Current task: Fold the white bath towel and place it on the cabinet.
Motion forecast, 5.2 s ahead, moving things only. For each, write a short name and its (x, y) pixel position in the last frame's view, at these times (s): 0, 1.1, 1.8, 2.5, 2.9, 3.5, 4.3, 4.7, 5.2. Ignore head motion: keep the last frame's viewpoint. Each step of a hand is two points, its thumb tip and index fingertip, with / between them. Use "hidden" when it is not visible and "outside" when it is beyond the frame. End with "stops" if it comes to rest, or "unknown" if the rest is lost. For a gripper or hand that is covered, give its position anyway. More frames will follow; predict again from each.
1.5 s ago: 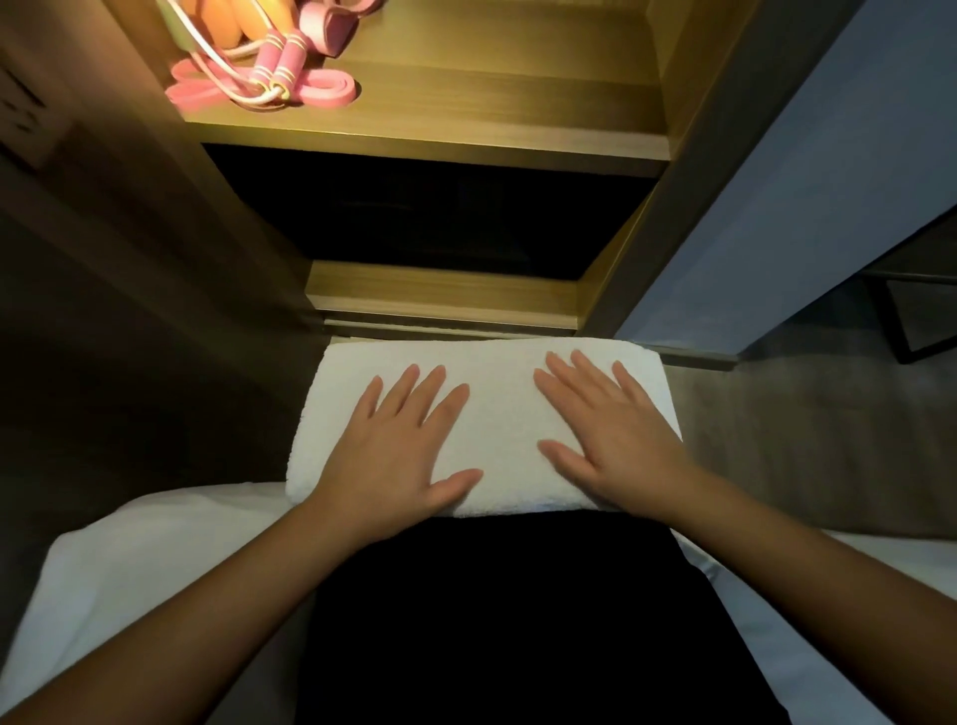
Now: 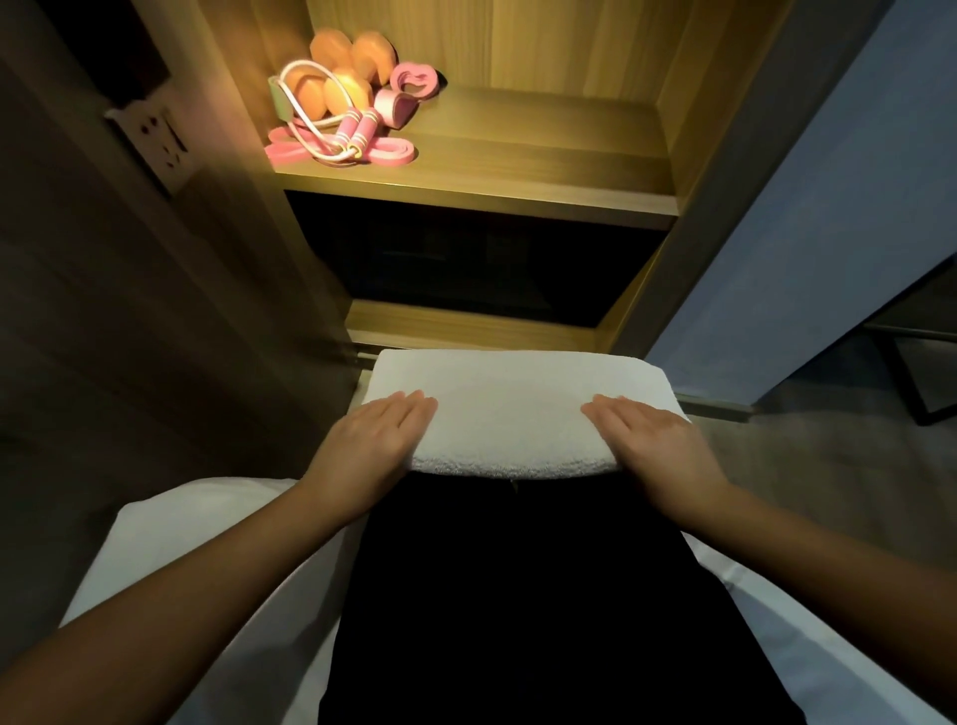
folded white bath towel: (516, 414) (517, 416) (522, 408) (520, 408) (520, 408) (514, 406) (526, 357) (560, 171) (572, 75)
left hand: (409, 447)/(422, 405) (458, 487)/(445, 393) (497, 467)/(509, 404) (451, 465)/(460, 411) (433, 469)/(435, 407) (407, 471)/(413, 404) (468, 368)/(473, 323) (507, 170)/(509, 124) (517, 102)/(521, 41)
right hand: (611, 483)/(598, 423) (629, 484)/(619, 399) (550, 471)/(538, 402) (578, 453)/(568, 404) (595, 457)/(582, 401) (611, 455)/(612, 402) (574, 380)/(568, 334) (605, 187)/(602, 141) (615, 114)/(620, 60)

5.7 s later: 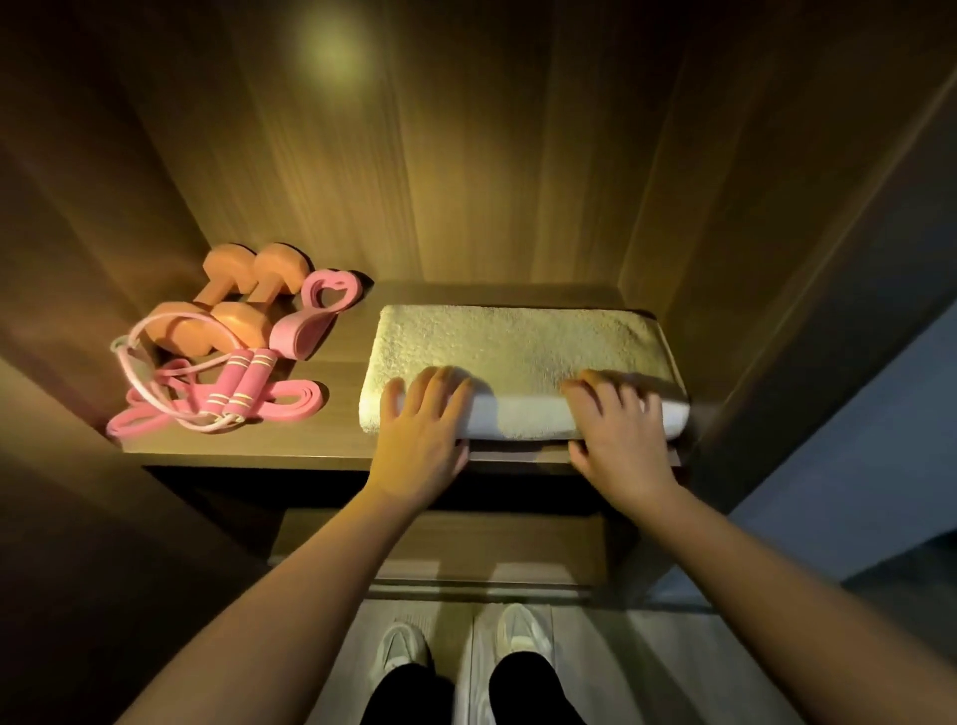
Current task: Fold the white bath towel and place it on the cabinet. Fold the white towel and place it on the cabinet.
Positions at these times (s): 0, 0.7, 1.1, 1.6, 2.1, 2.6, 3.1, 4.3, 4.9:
folded white bath towel: (522, 369) (518, 311) (517, 289) stops
left hand: (464, 443)/(466, 383) (495, 373)/(485, 316) (493, 346)/(487, 299) (467, 312)/(460, 280) (462, 310)/(454, 277) (473, 346)/(449, 301) (473, 534)/(453, 473) outside outside
right hand: (572, 449)/(569, 387) (540, 368)/(539, 323) (538, 349)/(538, 306) (536, 337)/(537, 297) (540, 334)/(543, 289) (555, 345)/(557, 299) (555, 515)/(555, 453) outside outside

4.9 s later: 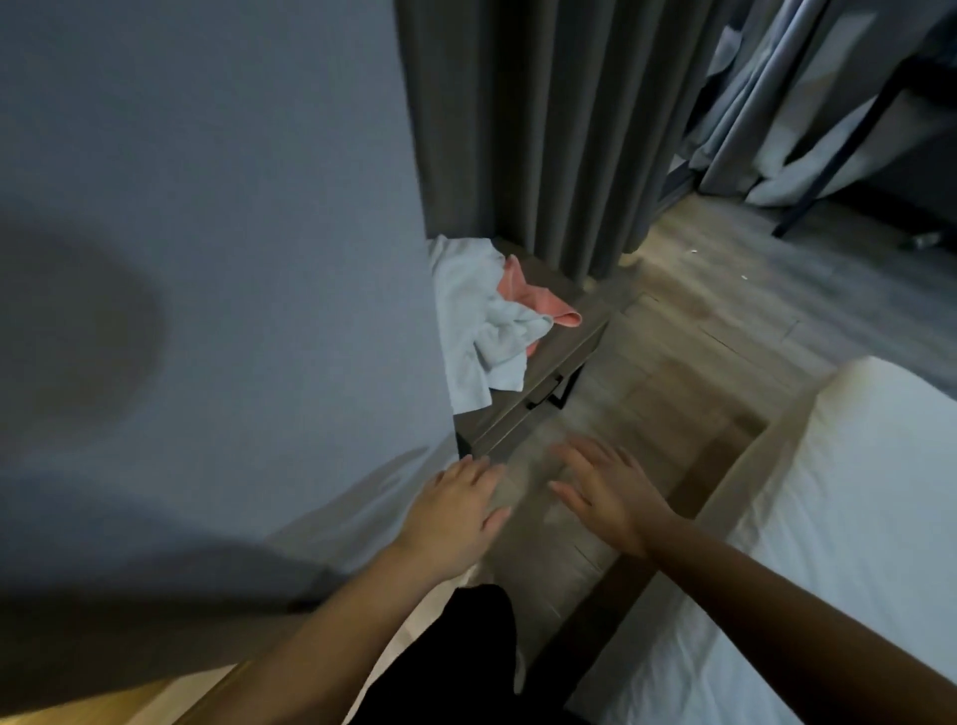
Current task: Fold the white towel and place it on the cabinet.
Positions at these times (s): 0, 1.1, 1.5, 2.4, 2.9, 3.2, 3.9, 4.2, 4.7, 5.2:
white towel with gold lettering: (478, 318) (478, 318) (478, 318) (499, 189) (651, 19) outside hidden outside outside hidden
left hand: (509, 499)/(504, 454) (498, 314)/(475, 304) (470, 329)/(438, 308) (447, 179)/(439, 170) outside outside outside (388, 210)/(354, 145) unknown
right hand: (551, 479)/(550, 441) (527, 306)/(517, 290) (486, 316)/(474, 287) (490, 155)/(484, 153) outside outside outside (504, 151)/(480, 147) unknown

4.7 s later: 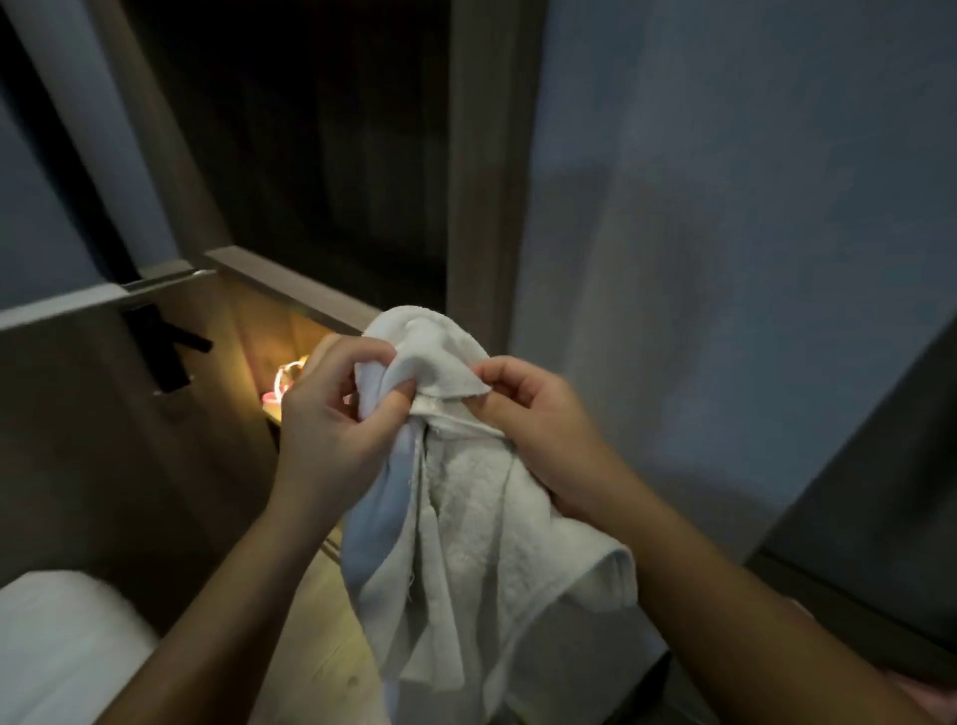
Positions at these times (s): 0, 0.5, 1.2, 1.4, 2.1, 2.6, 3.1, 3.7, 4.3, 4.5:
white towel with gold lettering: (456, 516) (287, 423) (256, 381) (246, 376) (166, 495) (160, 548) (172, 646) (193, 622) (184, 622) (201, 613)
left hand: (410, 380)/(402, 357) (263, 312)/(265, 301) (253, 297)/(249, 293) (248, 311)/(245, 304) (154, 394)/(158, 380) (127, 447)/(136, 451) (189, 540)/(187, 547) (199, 487)/(198, 495) (214, 505)/(208, 521) (203, 482)/(212, 492)
right hand: (459, 394)/(450, 382) (305, 334)/(293, 321) (277, 317)/(268, 304) (269, 331)/(260, 318) (179, 411)/(172, 410) (180, 457)/(179, 460) (205, 590)/(207, 596) (257, 574)/(242, 583) (240, 533)/(221, 535) (277, 551)/(257, 554)

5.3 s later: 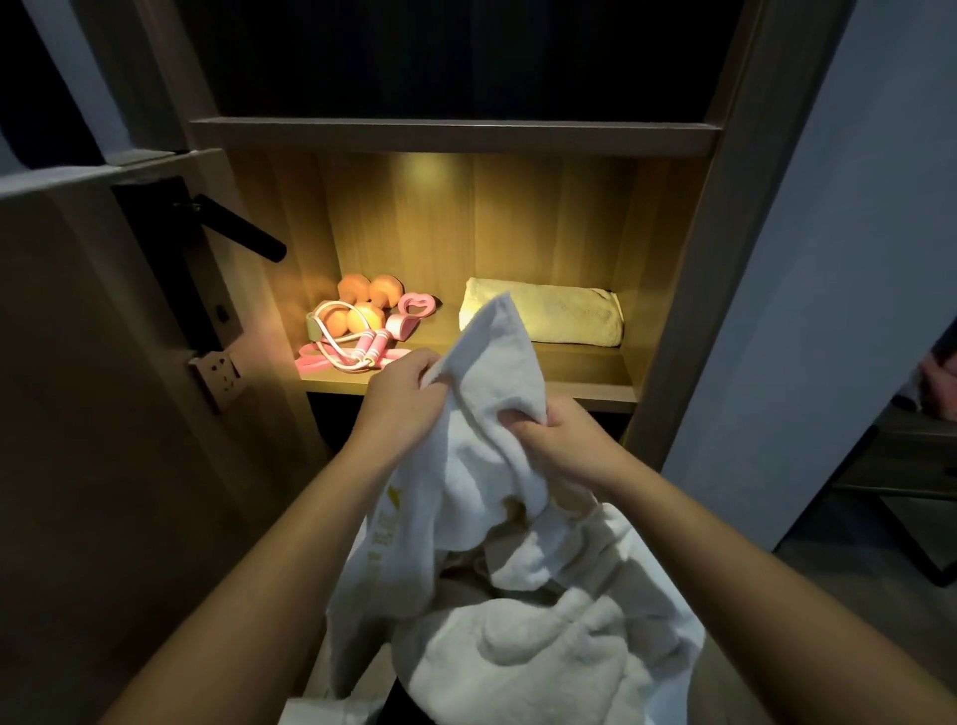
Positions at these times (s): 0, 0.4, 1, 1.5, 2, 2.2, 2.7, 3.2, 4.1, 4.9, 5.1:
white towel with gold lettering: (501, 546) (493, 545) (511, 547) (512, 537) (516, 537) (504, 537) (526, 558) (512, 560) (508, 546) (527, 557) (497, 535)
left hand: (442, 370)/(453, 372) (454, 326)/(457, 357) (432, 371)/(444, 361) (419, 353)/(430, 359) (442, 352)/(445, 357) (394, 359)/(391, 354) (506, 410)/(500, 426) (452, 410)/(452, 386) (412, 353)/(417, 341) (463, 379)/(457, 377) (410, 368)/(405, 366)
right hand: (503, 418)/(487, 420) (496, 428)/(496, 443) (544, 369)/(551, 399) (548, 383)/(561, 396) (523, 425)/(543, 441) (560, 421)/(568, 440) (516, 423)/(524, 429) (526, 429)/(537, 431) (563, 415)/(582, 422) (535, 425)/(549, 423) (561, 433)/(573, 434)

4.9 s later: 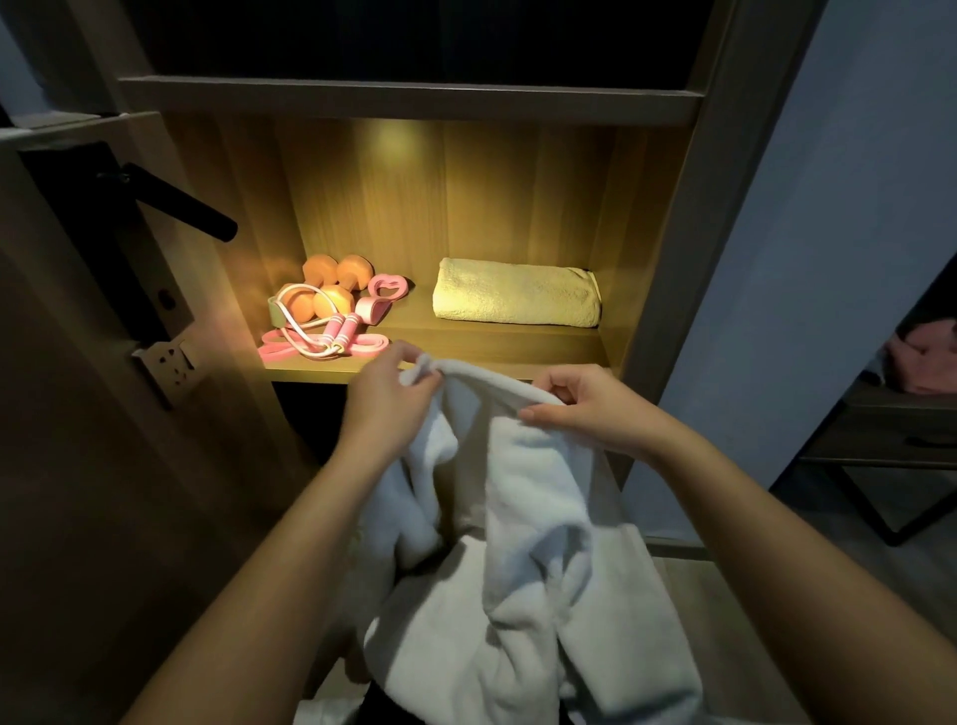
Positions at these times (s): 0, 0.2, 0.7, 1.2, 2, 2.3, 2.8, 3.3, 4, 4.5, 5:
white towel with gold lettering: (508, 553) (476, 531) (489, 546) (484, 545) (450, 505) (462, 529) (448, 508) (435, 512) (456, 516) (479, 506) (480, 474)
left hand: (437, 367)/(430, 365) (379, 356)/(374, 354) (494, 414)/(494, 414) (507, 436)/(493, 425) (417, 375)/(418, 354) (503, 407)/(508, 377) (431, 368)/(427, 376) (406, 356)/(391, 361) (478, 391)/(493, 398) (462, 408)/(462, 400) (475, 365)/(475, 375)
right hand: (515, 414)/(529, 412) (541, 422)/(554, 423) (505, 413)/(510, 404) (498, 409)/(502, 402) (526, 412)/(526, 409) (509, 413)/(504, 402) (532, 423)/(552, 414) (526, 388)/(513, 346) (482, 394)/(474, 393) (482, 400)/(492, 403) (495, 335)/(500, 343)

